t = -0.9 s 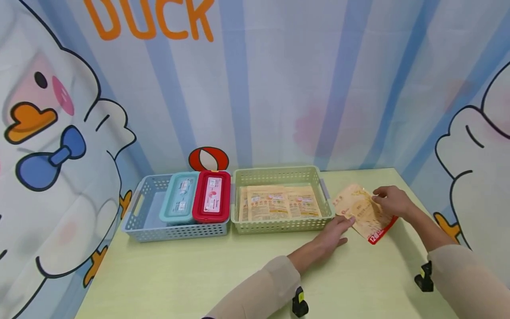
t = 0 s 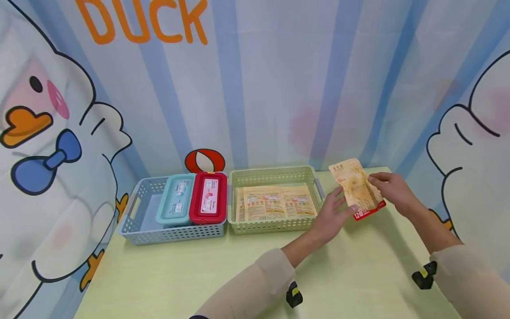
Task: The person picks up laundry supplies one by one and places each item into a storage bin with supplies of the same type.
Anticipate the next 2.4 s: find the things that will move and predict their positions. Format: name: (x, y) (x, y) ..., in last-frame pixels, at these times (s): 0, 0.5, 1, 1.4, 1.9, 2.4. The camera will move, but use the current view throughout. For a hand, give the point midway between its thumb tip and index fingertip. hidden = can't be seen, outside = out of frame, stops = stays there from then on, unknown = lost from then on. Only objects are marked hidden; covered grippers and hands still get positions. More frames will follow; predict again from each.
yellow sachet with red stripe: (357, 189) (342, 180) (326, 172) (315, 170) (304, 171) hidden
left hand: (341, 192) (323, 181) (304, 172) (292, 167) (279, 168) unknown
right hand: (359, 175) (349, 169) (338, 162) (329, 162) (317, 164) unknown

